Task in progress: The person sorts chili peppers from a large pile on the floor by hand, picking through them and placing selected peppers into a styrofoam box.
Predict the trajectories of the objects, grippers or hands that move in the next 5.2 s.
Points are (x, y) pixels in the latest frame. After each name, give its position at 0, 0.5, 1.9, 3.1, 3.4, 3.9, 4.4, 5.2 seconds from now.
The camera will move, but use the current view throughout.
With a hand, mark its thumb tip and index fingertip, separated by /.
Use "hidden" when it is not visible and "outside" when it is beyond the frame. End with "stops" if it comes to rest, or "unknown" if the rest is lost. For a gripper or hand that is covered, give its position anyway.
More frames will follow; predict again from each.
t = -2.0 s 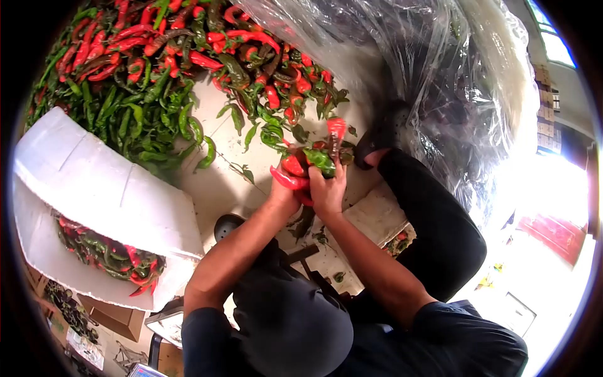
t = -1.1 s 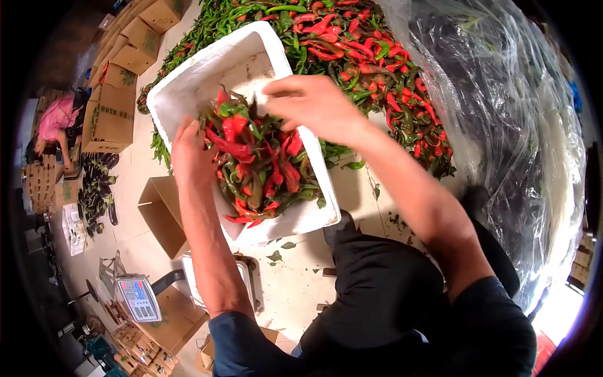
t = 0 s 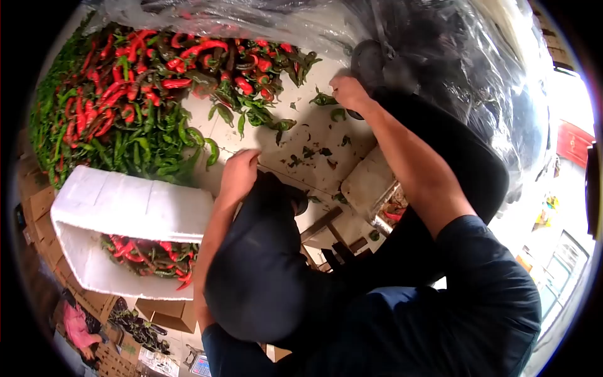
bunch of dark green and red peppers: (287, 64) (287, 64) (268, 58) (277, 80) (286, 88) (308, 91) (90, 255) (99, 245)
left hand: (255, 159)/(258, 150) (282, 146)/(282, 136) (242, 53)/(248, 63) (257, 83)/(261, 94) (276, 85)/(275, 88) (294, 110)/(280, 88) (92, 272)/(85, 263) (216, 233)/(212, 219)
right hand: (338, 88)/(331, 86) (327, 96)/(331, 86) (264, 38)/(281, 34) (268, 71)/(275, 61) (282, 82)/(283, 68) (302, 88)/(297, 70) (90, 276)/(70, 229) (287, 134)/(289, 134)

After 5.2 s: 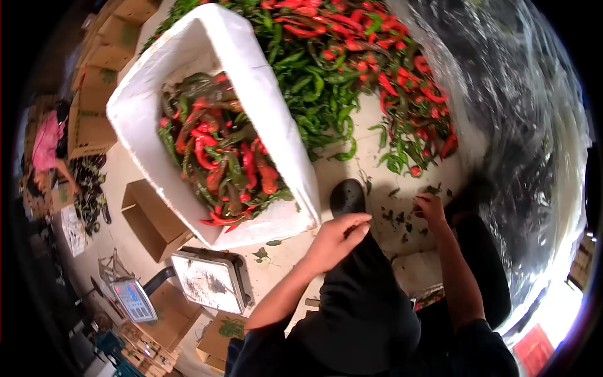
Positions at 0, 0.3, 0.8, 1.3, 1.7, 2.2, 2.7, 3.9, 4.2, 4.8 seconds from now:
blemished red-orange pepper: hidden hidden (437, 136) (464, 169) hidden hidden hidden hidden hidden hidden
bunch of mixed chili peppers: hidden hidden hidden hidden hidden hidden (422, 148) (423, 145) (425, 146) (430, 159)
left hand: (362, 229)/(365, 215) (394, 193)/(393, 182) (396, 207)/(394, 202) (390, 201)/(387, 198) (394, 195)/(396, 186) (393, 170)/(396, 157) (381, 169)/(384, 166) (413, 153)/(403, 150) (418, 155)/(405, 150) (433, 149)/(423, 143)
right hand: (416, 198)/(414, 199) (433, 182)/(431, 185) (435, 145)/(437, 139) (468, 183)/(469, 186) (495, 297)/(494, 293) (439, 188)/(442, 180) (424, 203)/(423, 199) (428, 139)/(426, 137) (432, 149)/(428, 143) (427, 168)/(431, 150)

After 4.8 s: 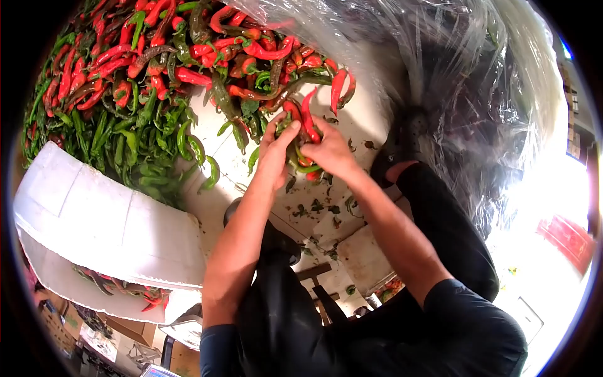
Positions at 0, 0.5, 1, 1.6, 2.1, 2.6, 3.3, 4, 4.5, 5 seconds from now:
bunch of mixed chili peppers: (300, 137) (302, 160) (307, 152) (133, 264) hidden hidden hidden hidden hidden hidden
slender red chili pepper: (337, 90) (337, 90) (337, 90) (337, 90) (337, 90) (346, 107) (347, 108) (310, 94) (457, 165) (461, 311)
curved red-brown chili pepper: (351, 89) (351, 89) (351, 89) (351, 89) (351, 89) (343, 91) (328, 96) (376, 102) (409, 108) hidden
left hand: (296, 123)/(287, 114) (293, 165)/(278, 143) (300, 162)/(289, 124) (146, 270)/(111, 248) (111, 342)/(101, 331) (262, 147)/(250, 137) (258, 134)/(256, 133) (291, 189)/(287, 179) (287, 193)/(287, 186) (292, 188)/(293, 182)
right hand: (305, 149)/(303, 118) (310, 157)/(317, 153) (306, 147)/(311, 145) (155, 290)/(137, 223) (194, 210)/(198, 195) (339, 96)/(348, 91) (332, 91)/(311, 76) (298, 57)/(308, 55) (428, 121)/(424, 118) (448, 292)/(446, 289)

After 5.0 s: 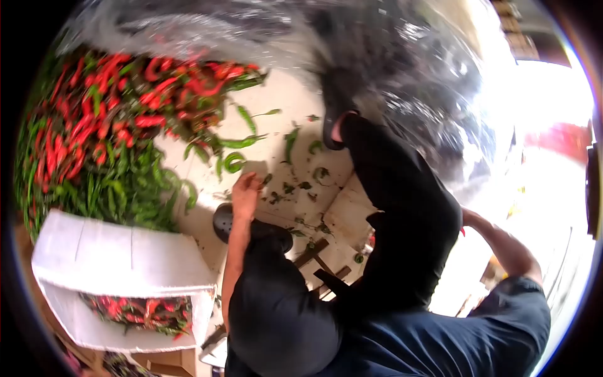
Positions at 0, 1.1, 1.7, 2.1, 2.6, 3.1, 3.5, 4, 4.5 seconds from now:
slender red chili pepper: (463, 230) (302, 105) (287, 87) (277, 77) (266, 64) (252, 82) hidden hidden hidden
dark green chili pepper: (243, 84) (258, 82) (441, 149) hidden hidden hidden hidden hidden hidden
bunch of mostly red peppers: hidden hidden hidden hidden (176, 88) (176, 88) (176, 88) (174, 100) (172, 95)
left hand: (256, 178)/(256, 174) (233, 159)/(234, 158) (230, 162)/(225, 159) (195, 141)/(170, 147) (193, 127)/(174, 126) (186, 137)/(177, 132) (175, 122)/(172, 122) (167, 133)/(167, 126) (162, 105)/(156, 106)
right hand: (441, 217)/(439, 216) (268, 94)/(276, 89) (458, 161)/(454, 153) (311, 89)/(299, 79) (233, 45)/(235, 38) (222, 68)/(231, 69) (219, 93)/(216, 73) (204, 75)/(210, 60) (182, 67)/(203, 59)

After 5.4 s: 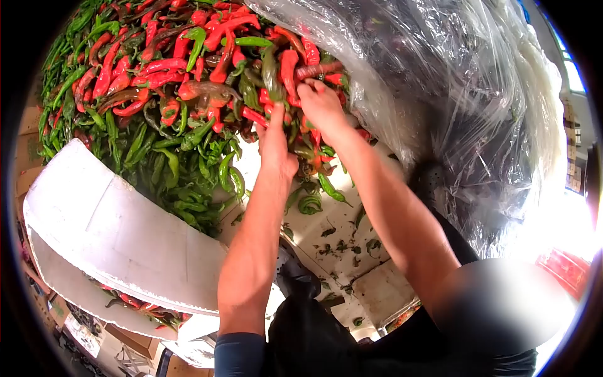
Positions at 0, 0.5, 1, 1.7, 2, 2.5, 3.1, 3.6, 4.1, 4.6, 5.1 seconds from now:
bunch of mostly red peppers: (297, 104) (314, 159) (264, 229) (115, 258) stops
bright red chili pepper: hidden hidden hidden (134, 333) (134, 333) (134, 333) (156, 355) (443, 306) hidden hidden hidden
left hand: (276, 104)/(277, 107) (328, 188)/(304, 165) (256, 286)/(242, 245) (87, 343)/(84, 334) (164, 344)/(159, 338) (179, 335)/(172, 333) (174, 356)/(164, 358) (313, 340)/(311, 327) (277, 366)/(275, 363) outside outside
right hand: (302, 84)/(302, 87) (336, 169)/(329, 154) (245, 350)/(246, 303) (70, 307)/(70, 289) (96, 310)/(93, 295) (117, 333)/(111, 320) (181, 346)/(183, 329) (440, 303)/(434, 285) (453, 320)/(456, 311) (492, 265)/(489, 257) (464, 260)/(463, 249)

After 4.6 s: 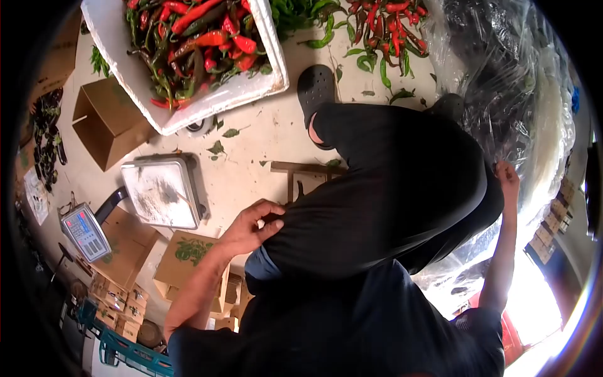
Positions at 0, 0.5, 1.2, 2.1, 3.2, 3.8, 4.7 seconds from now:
left hand: (282, 225)/(282, 214) (244, 235)/(253, 231) (281, 221)/(281, 216) (277, 225)/(272, 234) (384, 36)/(367, 8) (387, 23)/(373, 11) (394, 24)/(386, 15)
right hand: (499, 166)/(496, 163) (481, 142)/(480, 138) (481, 132)/(477, 130) (405, 63)/(412, 56) (417, 35)/(420, 28) (404, 25)/(399, 23) (392, 13)/(391, 12)

